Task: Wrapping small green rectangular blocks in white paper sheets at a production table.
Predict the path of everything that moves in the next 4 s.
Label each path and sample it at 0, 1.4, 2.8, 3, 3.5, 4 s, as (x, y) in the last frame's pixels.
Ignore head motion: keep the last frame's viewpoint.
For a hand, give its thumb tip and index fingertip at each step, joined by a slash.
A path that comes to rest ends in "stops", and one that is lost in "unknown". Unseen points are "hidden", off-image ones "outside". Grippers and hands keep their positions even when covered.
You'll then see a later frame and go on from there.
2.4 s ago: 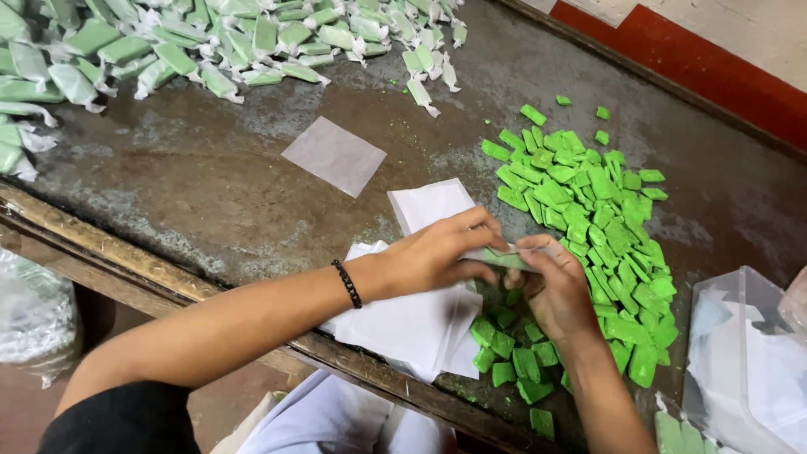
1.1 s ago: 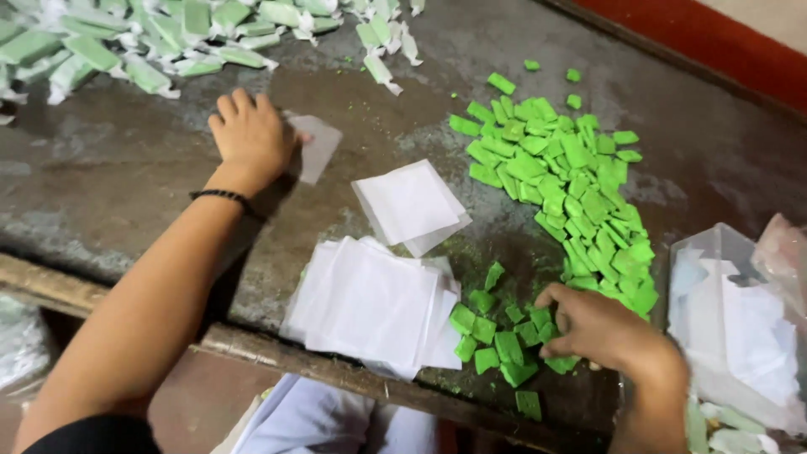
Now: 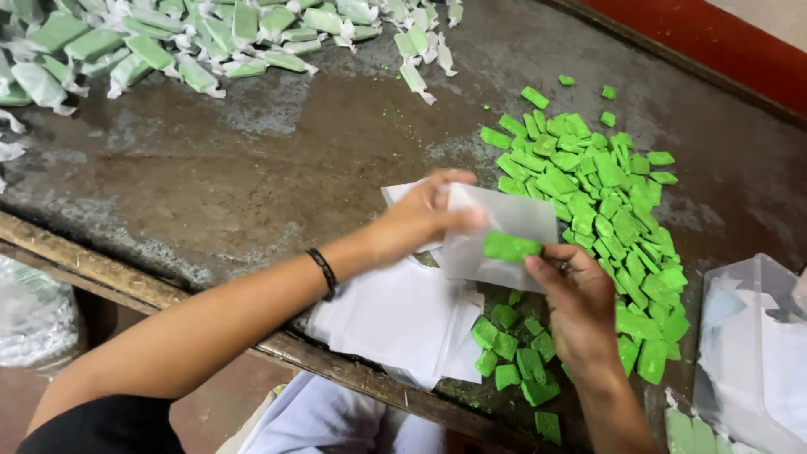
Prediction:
white wrapping paper sheet: (499, 236) (519, 268) (514, 253) (496, 255) (506, 257) (520, 269)
green rectangular block: (511, 247) (506, 258) (497, 268) (494, 270) (510, 258) (519, 269)
left hand: (483, 221)/(476, 180) (501, 268)/(502, 268) (495, 263)/(491, 254) (500, 261)/(504, 246) (498, 265)/(505, 244) (498, 275)/(486, 270)
right hand: (525, 261)/(534, 251) (518, 269)/(522, 256) (507, 262)/(530, 220) (515, 269)/(520, 257) (543, 262)/(545, 258) (553, 256)/(570, 260)

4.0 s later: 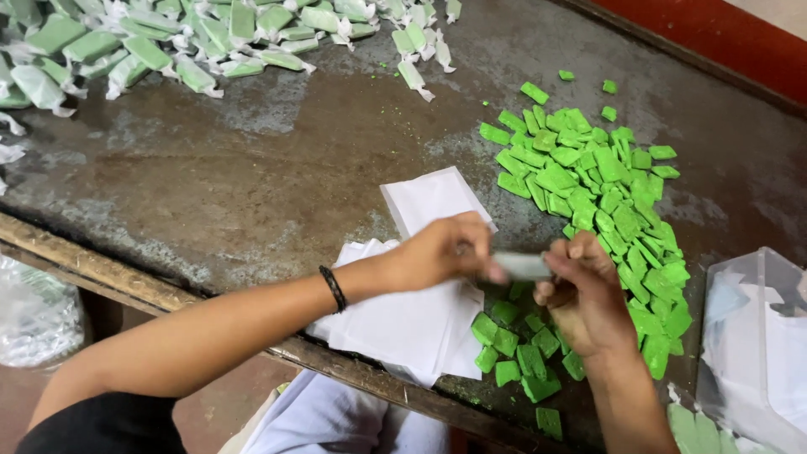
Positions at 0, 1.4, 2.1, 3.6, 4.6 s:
white wrapping paper sheet: (434, 202) (452, 205) (491, 234) (516, 239) (513, 243)
green rectangular block: hidden (562, 253) (522, 253) (520, 241) (516, 242)
left hand: (497, 272)/(485, 267) (406, 179)/(412, 178) (487, 243)/(482, 190) (503, 249)/(484, 238) (495, 236)/(500, 224)
right hand: (554, 252)/(572, 256) (571, 271)/(568, 249) (530, 264)/(532, 253) (535, 253)/(538, 237) (520, 253)/(530, 251)

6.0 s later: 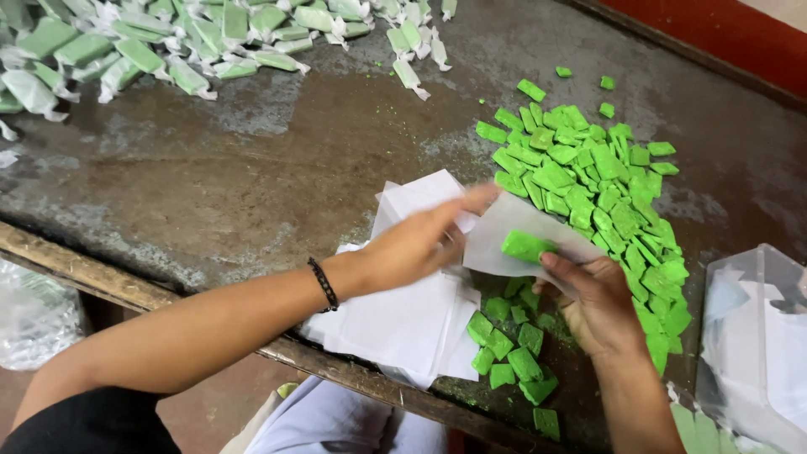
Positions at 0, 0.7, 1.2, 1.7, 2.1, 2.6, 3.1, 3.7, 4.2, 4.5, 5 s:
white wrapping paper sheet: (520, 240) (504, 253) (504, 243) (499, 252) (495, 262) (495, 264) (495, 245) (509, 259) hidden hidden hidden
green rectangular block: (527, 247) (499, 259) (501, 257) (491, 263) (498, 265) (497, 265) (499, 247) (509, 259) hidden hidden hidden
white wrapping paper sheet: (424, 199) (424, 199) (424, 199) (424, 199) (424, 199) (424, 199) (424, 199) (424, 199) (424, 199) (440, 225) (441, 204)
green rectangular block: hidden hidden hidden hidden hidden hidden hidden hidden hidden (555, 315) (537, 282)
left hand: (466, 243)/(498, 192) (485, 256)/(479, 253) (476, 223)/(464, 156) (486, 261)/(493, 246) (492, 255)/(504, 248) (491, 285)/(501, 257) (488, 256)/(495, 234) (478, 259)/(470, 259) (406, 152)/(402, 145) (406, 192)/(413, 192) (421, 177)/(416, 174)
right hand: (544, 259)/(545, 247) (521, 253)/(496, 255) (515, 264)/(547, 214) (503, 267)/(529, 216) (527, 258)/(521, 252) (524, 260)/(521, 254) (528, 248)/(519, 242) (545, 252)/(558, 257) (621, 301)/(611, 300) (551, 323)/(556, 303) (560, 285)/(550, 279)

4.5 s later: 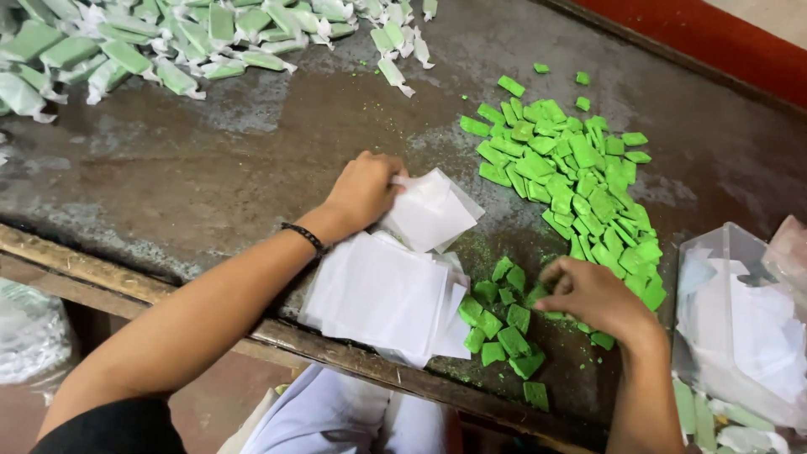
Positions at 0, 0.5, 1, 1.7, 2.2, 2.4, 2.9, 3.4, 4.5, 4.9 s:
white wrapping paper sheet: (429, 211) (430, 188) (475, 226) (483, 239) (516, 219) (500, 221) (479, 232) (498, 234) outside hidden
green rectangular block: (540, 298) (521, 266) (490, 228) (490, 237) (520, 226) (503, 231) (478, 253) (494, 235) outside hidden
left hand: (395, 186)/(401, 186) (408, 170)/(404, 168) (474, 218)/(468, 206) (476, 242)/(488, 207) (445, 192)/(463, 143) (493, 266)/(514, 201) (484, 241)/(487, 177) (482, 237)/(479, 228) (331, 80)/(280, 56) (247, 243)/(226, 188)
right hand: (536, 305)/(540, 287) (543, 267)/(534, 263) (511, 235)/(510, 229) (503, 247)/(513, 232) (539, 238)/(538, 231) (525, 233)/(523, 227) (486, 247)/(505, 205) (510, 246)/(514, 238) (543, 225)/(532, 214) (526, 233)/(520, 218)

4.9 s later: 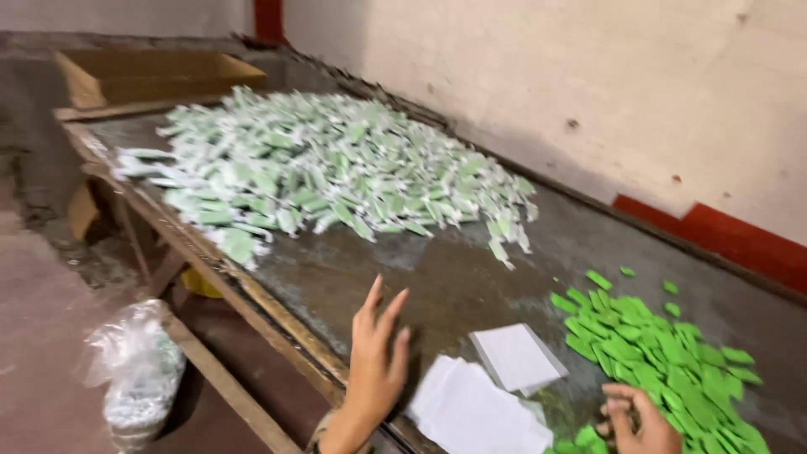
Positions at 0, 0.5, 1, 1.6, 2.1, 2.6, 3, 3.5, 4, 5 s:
green rectangular block: hidden hidden hidden hidden hidden hidden hidden hidden (611, 368) (576, 364)
left hand: (404, 330)/(406, 293) (393, 365)/(400, 350) (286, 235)/(246, 199) (273, 215)/(254, 185) unknown
right hand: (611, 405)/(605, 390) (616, 402)/(604, 389) (615, 437)/(600, 423) (607, 437)/(591, 421) outside outside outside outside (620, 392)/(630, 379) (584, 379)/(595, 358)

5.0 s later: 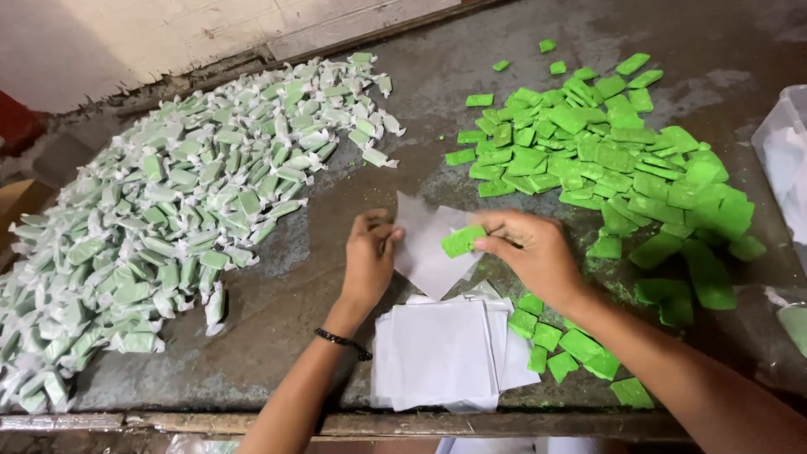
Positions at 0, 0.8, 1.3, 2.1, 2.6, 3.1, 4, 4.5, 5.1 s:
white wrapping paper sheet: (431, 247) (454, 267) (455, 255) (447, 252) (458, 266) (464, 245) (208, 62) hidden hidden
green rectangular block: (463, 240) (451, 272) (453, 254) (442, 254) (458, 274) (463, 247) (201, 59) hidden hidden
white wrapping paper sheet: hidden hidden hidden hidden (441, 263) (441, 263) (441, 263) (421, 248) (439, 267)
green rectangular block: hidden hidden hidden hidden hidden hidden hidden (564, 214) (558, 248)
left hand: (399, 230)/(400, 231) (440, 276)/(434, 230) (430, 258)/(421, 221) (434, 245)/(422, 248) (455, 263)/(452, 246) (448, 268)/(445, 242) (376, 230)/(355, 210) (397, 248)/(383, 231) (409, 256)/(394, 260)
right hand: (478, 246)/(474, 220) (467, 261)/(466, 252) (470, 254)/(469, 250) (455, 272)/(463, 235) (473, 262)/(464, 254) (485, 240)/(477, 239) (549, 202)/(544, 184) (556, 192)/(555, 199) (587, 183)/(584, 181)

